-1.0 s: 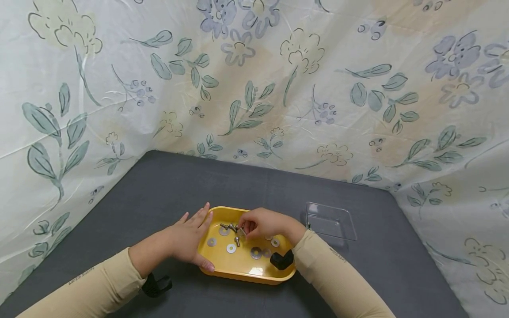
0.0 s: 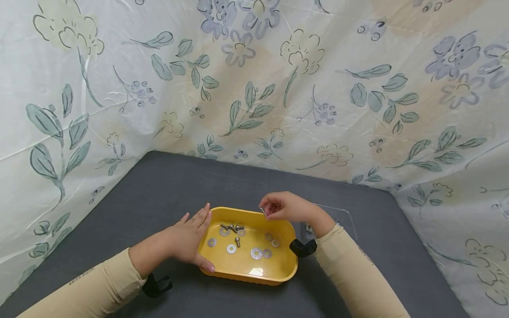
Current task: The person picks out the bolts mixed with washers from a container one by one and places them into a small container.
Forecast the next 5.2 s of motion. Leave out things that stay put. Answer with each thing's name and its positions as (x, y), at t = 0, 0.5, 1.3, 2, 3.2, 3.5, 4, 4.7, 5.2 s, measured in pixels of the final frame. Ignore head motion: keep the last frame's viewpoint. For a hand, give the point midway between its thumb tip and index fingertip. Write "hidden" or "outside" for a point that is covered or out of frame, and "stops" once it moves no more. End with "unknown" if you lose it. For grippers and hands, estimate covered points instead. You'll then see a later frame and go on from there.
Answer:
small silver bolt: (264, 212) (285, 204) (316, 205) (326, 209) (326, 212) (327, 212) (320, 233) stops
right hand: (265, 215) (286, 207) (318, 208) (327, 212) (329, 215) (329, 215) (326, 212) (305, 204) (282, 203)

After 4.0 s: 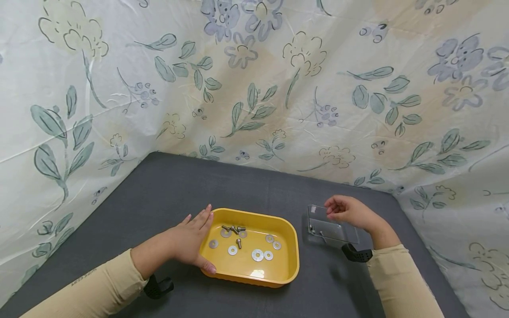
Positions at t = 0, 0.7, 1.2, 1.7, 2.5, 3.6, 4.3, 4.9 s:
small silver bolt: (239, 244) (239, 244) (239, 244) (239, 244) (239, 244) (240, 243) (240, 241) (244, 227)
right hand: (328, 214) (307, 205) (284, 204) (265, 211) (247, 228) (239, 245) (241, 245) (245, 229)

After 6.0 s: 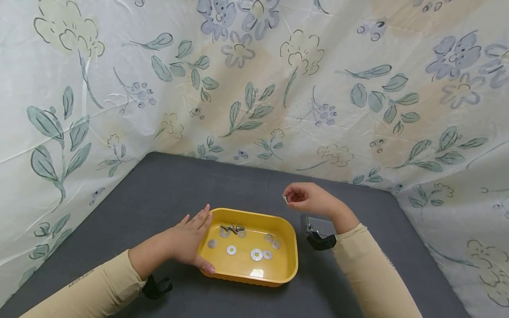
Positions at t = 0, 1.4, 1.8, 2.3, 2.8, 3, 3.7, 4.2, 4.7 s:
small silver bolt: (285, 200) (322, 214) (325, 217) (316, 232) stops
right hand: (289, 203) (325, 218) (328, 220) (330, 219) (323, 212) (314, 208) (280, 206) (257, 216) (246, 225)

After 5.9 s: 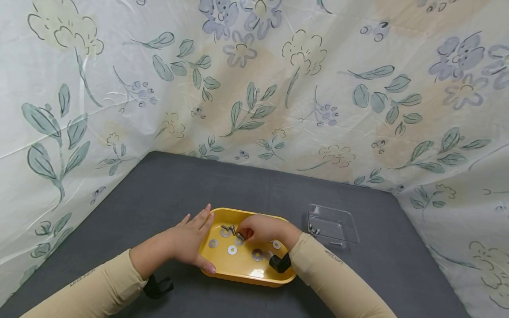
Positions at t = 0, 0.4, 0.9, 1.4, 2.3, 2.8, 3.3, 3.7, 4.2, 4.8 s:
small silver bolt: (241, 237) (243, 241) (243, 242) (247, 230) (287, 208) (308, 210) (322, 212) (324, 214) (323, 217) (318, 232)
right hand: (242, 240) (244, 245) (245, 244) (248, 234) (288, 212) (310, 213) (324, 216) stops

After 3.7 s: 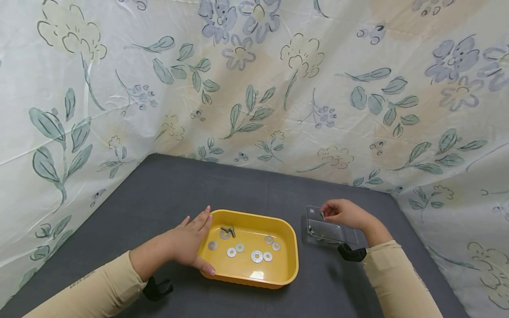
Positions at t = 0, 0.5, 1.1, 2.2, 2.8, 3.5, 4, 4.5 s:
small silver bolt: (322, 215) (322, 217) (317, 233) (317, 233) hidden hidden hidden hidden
right hand: (325, 218) (324, 220) (324, 220) (304, 209) (275, 212) (249, 219) (238, 230) (234, 238)

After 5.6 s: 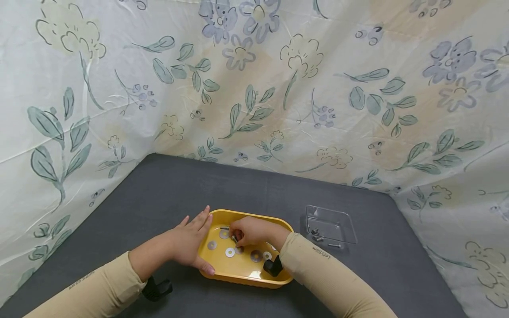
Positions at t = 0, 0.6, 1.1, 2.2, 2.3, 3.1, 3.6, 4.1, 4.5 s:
small silver bolt: (235, 238) (236, 235) (251, 223) (297, 206) (303, 206) (329, 217) stops
right hand: (234, 244) (237, 241) (252, 228) (299, 211) (305, 210) (331, 221) stops

